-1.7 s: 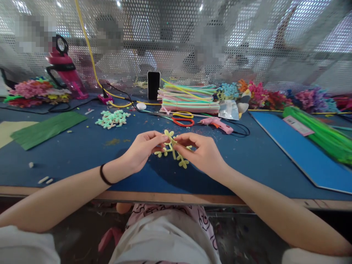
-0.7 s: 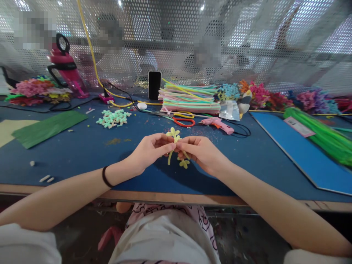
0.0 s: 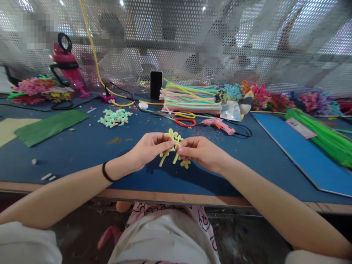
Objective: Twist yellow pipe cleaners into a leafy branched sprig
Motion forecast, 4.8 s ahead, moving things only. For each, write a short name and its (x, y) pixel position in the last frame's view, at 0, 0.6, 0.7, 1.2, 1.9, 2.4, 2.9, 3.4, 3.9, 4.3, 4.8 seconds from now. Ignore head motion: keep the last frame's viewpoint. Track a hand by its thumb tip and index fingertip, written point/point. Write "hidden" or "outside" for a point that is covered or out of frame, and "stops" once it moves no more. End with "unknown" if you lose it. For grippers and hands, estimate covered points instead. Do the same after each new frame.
left hand: (178, 144)/(173, 147) (180, 148)/(177, 151) (181, 151)/(177, 151) (181, 155)/(176, 154) (176, 147)/(173, 151) (181, 159)/(176, 163) (177, 150)/(174, 153) (179, 151)/(175, 152) (174, 148)/(170, 152) (173, 142)/(168, 147) (171, 137)/(165, 144)
right hand: (177, 152)/(180, 153) (178, 148)/(177, 146) (180, 148)/(178, 147) (187, 154)/(179, 156) (180, 151)/(178, 148) (184, 158)/(190, 164) (180, 146)/(187, 156) (180, 144)/(181, 151) (174, 150)/(177, 153) (177, 150)/(176, 153) (176, 152)/(176, 156)

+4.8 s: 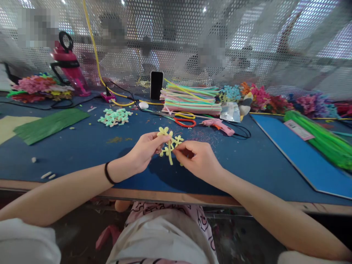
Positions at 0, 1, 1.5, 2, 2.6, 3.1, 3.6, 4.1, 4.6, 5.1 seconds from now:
yellow pipe cleaner branched sprig: (171, 146) (172, 146) (177, 149) (181, 149) (179, 149) stops
left hand: (172, 137)/(165, 144) (174, 138)/(172, 141) (178, 150)/(171, 139) (180, 153)/(175, 144) (177, 147)/(174, 148) (178, 146)/(175, 147) (178, 144)/(177, 145) (177, 144)/(175, 148) (176, 143)/(172, 146) (177, 145)/(174, 149)
right hand: (176, 152)/(176, 156) (180, 144)/(178, 151) (176, 147)/(174, 146) (178, 143)/(180, 150) (179, 146)/(179, 149) (176, 148)/(178, 152) (177, 146)/(179, 147) (178, 146)/(180, 153) (178, 149)/(180, 149) (179, 148)/(176, 146)

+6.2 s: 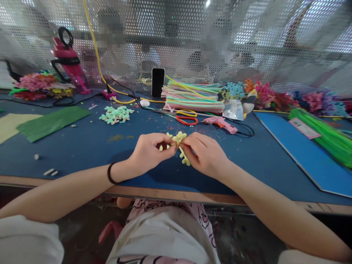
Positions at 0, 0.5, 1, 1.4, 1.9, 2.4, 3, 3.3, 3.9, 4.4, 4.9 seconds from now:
left hand: (175, 147)/(174, 147) (176, 146)/(175, 147) (179, 149)/(175, 155) (178, 149)/(176, 150) (178, 139)/(176, 141) (178, 141)/(176, 138) (178, 140)/(173, 140) (175, 139)/(173, 128) (174, 143)/(173, 143) (173, 149)/(181, 138) (176, 143)/(174, 148)
right hand: (184, 146)/(182, 148) (181, 144)/(182, 150) (184, 150)/(182, 151) (182, 147)/(185, 155) (179, 145)/(178, 149) (180, 144)/(183, 150) (177, 143)/(178, 146) (178, 141)/(180, 144) (178, 143)/(180, 146) (180, 141)/(183, 147) (178, 144)/(180, 146)

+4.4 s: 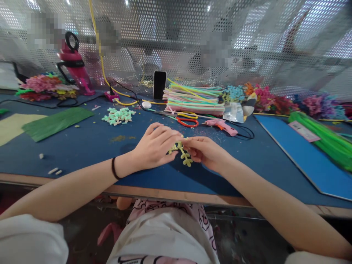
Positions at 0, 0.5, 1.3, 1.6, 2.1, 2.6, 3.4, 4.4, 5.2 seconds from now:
left hand: (175, 150)/(182, 139) (178, 144)/(175, 149) (179, 142)/(175, 144) (177, 153)/(182, 140) (180, 143)/(177, 143) (175, 148)/(179, 145) (175, 146)/(179, 144) (180, 140)/(177, 144) (181, 142)/(177, 143)

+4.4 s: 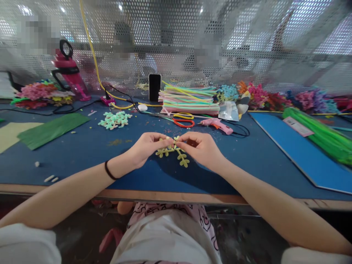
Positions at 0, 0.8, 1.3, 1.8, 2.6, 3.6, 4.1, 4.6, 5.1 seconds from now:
left hand: (174, 141)/(173, 145) (175, 143)/(172, 145) (173, 141)/(172, 139) (176, 146)/(171, 142) (172, 146)/(164, 137) (176, 146)/(174, 149) (177, 148)/(173, 148) (177, 144)/(174, 145) (174, 144)/(174, 143)
right hand: (176, 144)/(177, 145) (177, 143)/(177, 145) (180, 141)/(179, 145) (175, 144)/(176, 146) (176, 145)/(183, 151) (176, 145)/(178, 151) (176, 143)/(177, 150) (176, 142)/(178, 149) (176, 142)/(182, 150)

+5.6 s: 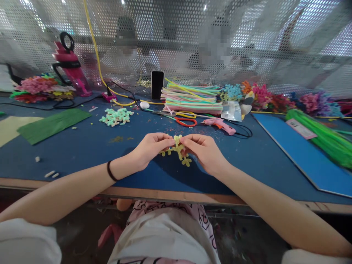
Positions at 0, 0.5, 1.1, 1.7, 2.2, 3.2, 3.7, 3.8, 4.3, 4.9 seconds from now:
left hand: (177, 142)/(175, 145) (180, 144)/(177, 143) (178, 139)/(176, 138) (173, 140)/(171, 133) (169, 151)/(172, 148) (172, 133)/(174, 134) (164, 91)/(163, 95) (165, 92)/(162, 99) (165, 97)/(163, 100) (164, 88)/(164, 90)
right hand: (180, 140)/(179, 145) (181, 138)/(182, 145) (176, 148)/(179, 152) (183, 140)/(180, 138) (184, 142)/(179, 142) (179, 151)/(186, 157) (179, 150)/(189, 158) stops

